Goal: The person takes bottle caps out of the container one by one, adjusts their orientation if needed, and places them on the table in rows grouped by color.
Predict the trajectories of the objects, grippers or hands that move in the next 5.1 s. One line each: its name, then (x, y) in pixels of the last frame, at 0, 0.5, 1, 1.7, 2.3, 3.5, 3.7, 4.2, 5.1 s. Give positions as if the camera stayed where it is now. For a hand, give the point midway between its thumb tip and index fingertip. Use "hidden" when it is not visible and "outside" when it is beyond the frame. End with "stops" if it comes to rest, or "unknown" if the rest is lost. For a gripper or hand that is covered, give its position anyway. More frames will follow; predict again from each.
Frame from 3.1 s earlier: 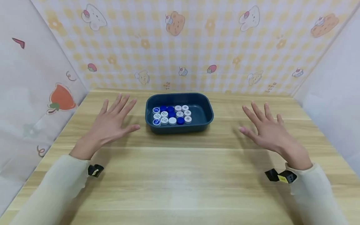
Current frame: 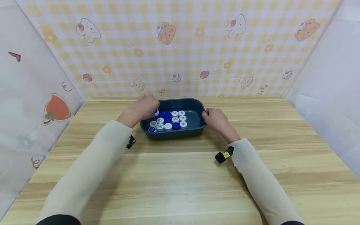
white bottle cap with blue label: (156, 112) (153, 133) (153, 149) stops
left hand: (153, 112) (152, 134) (150, 149) (152, 150) (153, 150) (160, 110) stops

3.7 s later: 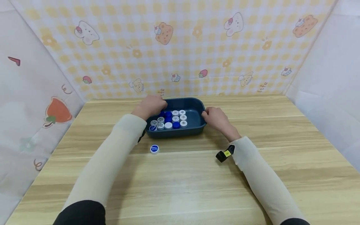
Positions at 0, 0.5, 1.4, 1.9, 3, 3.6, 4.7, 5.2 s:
blue bottle cap: (162, 114) (163, 114) (163, 110) (149, 118) (157, 165) stops
left hand: (160, 111) (160, 113) (160, 111) (149, 120) (153, 166) (153, 169) (158, 127) (166, 108)

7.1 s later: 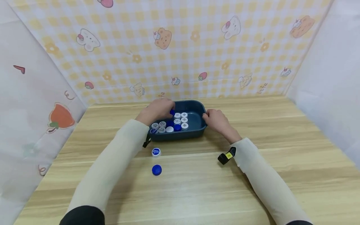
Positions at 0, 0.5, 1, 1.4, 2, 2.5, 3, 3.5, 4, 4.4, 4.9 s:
blue bottle cap: (172, 112) (174, 121) (171, 149) (169, 164) (167, 169) stops
left hand: (171, 113) (173, 123) (170, 151) (167, 167) (165, 171) (165, 171) (165, 169) (161, 135) (163, 115) (176, 110) (176, 116)

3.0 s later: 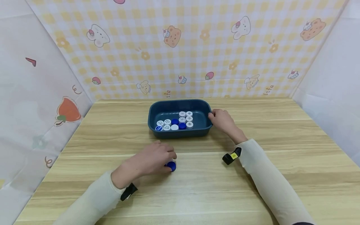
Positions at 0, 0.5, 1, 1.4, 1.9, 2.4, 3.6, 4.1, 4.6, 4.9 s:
white bottle cap with printed logo: (182, 114) (182, 114) (182, 114) (182, 114) (183, 116) (183, 116) (176, 137) (175, 150) stops
left hand: (170, 166) (168, 133) (169, 113) (182, 109) (182, 114) (183, 114) (177, 139) (173, 151) stops

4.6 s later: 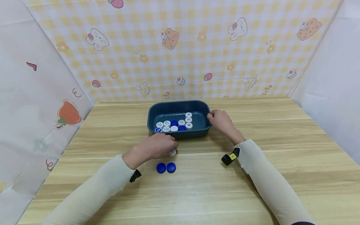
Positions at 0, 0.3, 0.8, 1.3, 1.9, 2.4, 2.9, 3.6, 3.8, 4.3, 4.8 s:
white bottle cap with printed logo: (188, 115) (188, 115) (188, 115) (188, 115) (188, 115) (189, 116) (189, 116) (188, 117) (187, 114) (189, 112) (187, 132)
left hand: (171, 153) (171, 153) (170, 152) (178, 144) (188, 110) (189, 115) (193, 113) (188, 117) (187, 114) (191, 114) (188, 134)

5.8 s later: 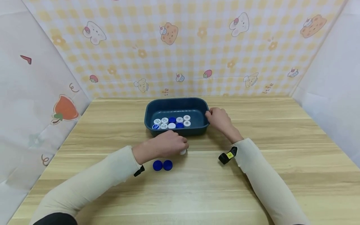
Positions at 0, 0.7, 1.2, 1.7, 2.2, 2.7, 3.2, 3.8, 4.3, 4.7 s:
white bottle cap with gray print: (157, 121) (157, 121) (157, 121) (157, 121) (157, 122) (158, 122) (158, 122) (158, 121) (160, 111) (166, 119)
left hand: (181, 151) (176, 149) (176, 141) (157, 117) (157, 120) (157, 120) (158, 121) (157, 120) (158, 113) (165, 120)

